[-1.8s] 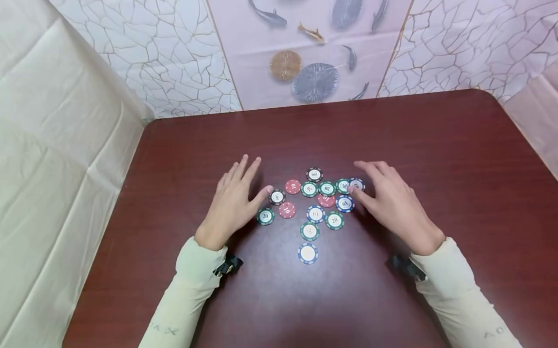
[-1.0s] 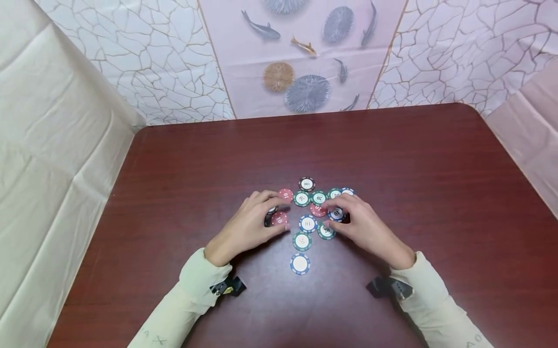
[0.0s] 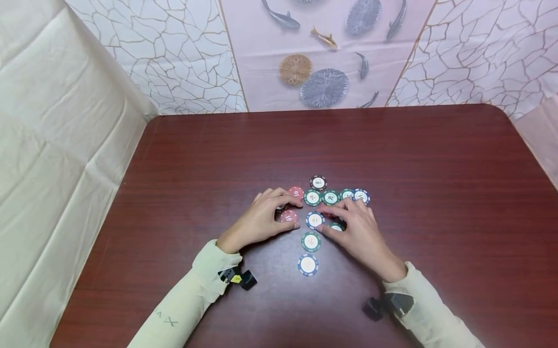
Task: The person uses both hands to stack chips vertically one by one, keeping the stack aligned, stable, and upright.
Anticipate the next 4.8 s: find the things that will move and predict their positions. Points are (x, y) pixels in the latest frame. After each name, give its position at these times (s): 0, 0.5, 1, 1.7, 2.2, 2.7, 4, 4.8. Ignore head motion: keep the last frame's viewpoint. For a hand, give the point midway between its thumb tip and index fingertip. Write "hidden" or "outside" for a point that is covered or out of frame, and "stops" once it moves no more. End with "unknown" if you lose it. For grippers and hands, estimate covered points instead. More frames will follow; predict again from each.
red poker chip: (289, 217) (289, 217) (291, 219) (293, 222) (293, 221) (304, 217) (313, 218) (315, 217)
left hand: (307, 215) (307, 213) (296, 219) (298, 219) (298, 219) (310, 216) (317, 216) (318, 214)

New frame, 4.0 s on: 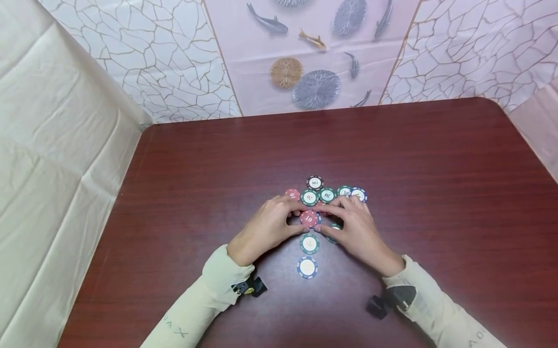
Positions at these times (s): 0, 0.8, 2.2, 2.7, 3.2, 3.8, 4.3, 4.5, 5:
red poker chip: (292, 194) (292, 194) (291, 198) (290, 199) (295, 207) (306, 219) (311, 221) stops
left hand: (313, 218) (314, 215) (295, 198) (296, 200) (301, 210) (312, 219) (316, 220) (317, 219) (315, 215)

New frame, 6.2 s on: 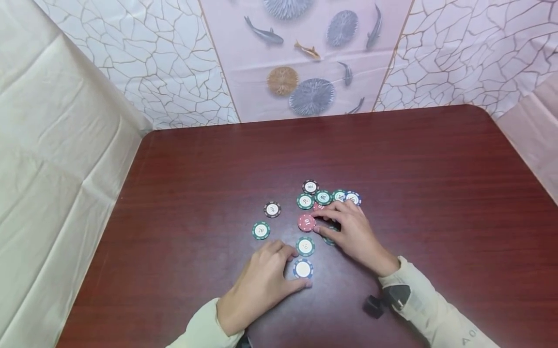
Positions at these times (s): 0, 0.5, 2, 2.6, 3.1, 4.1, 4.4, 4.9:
blue and white poker chip: (303, 269) (302, 268) (297, 239) (301, 221) (305, 222) stops
left hand: (308, 268) (305, 267) (304, 239) (309, 221) (314, 222) (284, 206) stops

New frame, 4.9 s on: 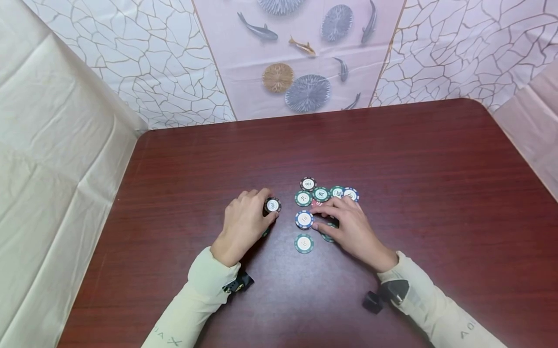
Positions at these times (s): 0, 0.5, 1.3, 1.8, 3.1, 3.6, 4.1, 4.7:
black and white poker chip: (273, 205) (275, 208) (298, 216) (302, 218) stops
left hand: (280, 205) (282, 209) (305, 216) (312, 219) (289, 207) (269, 227) (268, 229) (272, 225)

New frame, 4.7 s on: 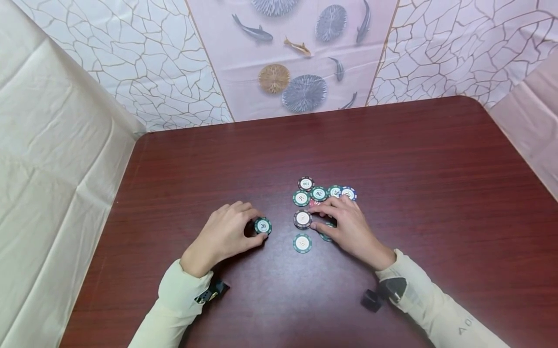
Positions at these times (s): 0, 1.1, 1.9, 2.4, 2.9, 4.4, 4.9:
green and white poker chip: (263, 226) (293, 216) (301, 218) stops
left hand: (270, 225) (302, 218) (309, 219) (311, 219) (313, 214) (307, 196) (304, 198)

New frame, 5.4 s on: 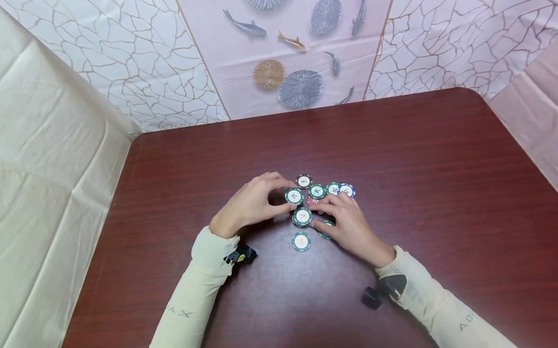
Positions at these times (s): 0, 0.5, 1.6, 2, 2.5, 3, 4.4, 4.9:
green and white poker chip: (294, 195) (301, 211) (302, 215) (303, 216) (303, 216) (303, 216) (303, 216) hidden
black and white poker chip: (303, 181) (303, 181) (303, 181) (303, 181) (304, 182) (303, 181) (298, 200) (301, 212)
left hand: (301, 198) (309, 213) (310, 216) (310, 195) (310, 179) (310, 181) (305, 202) (306, 214)

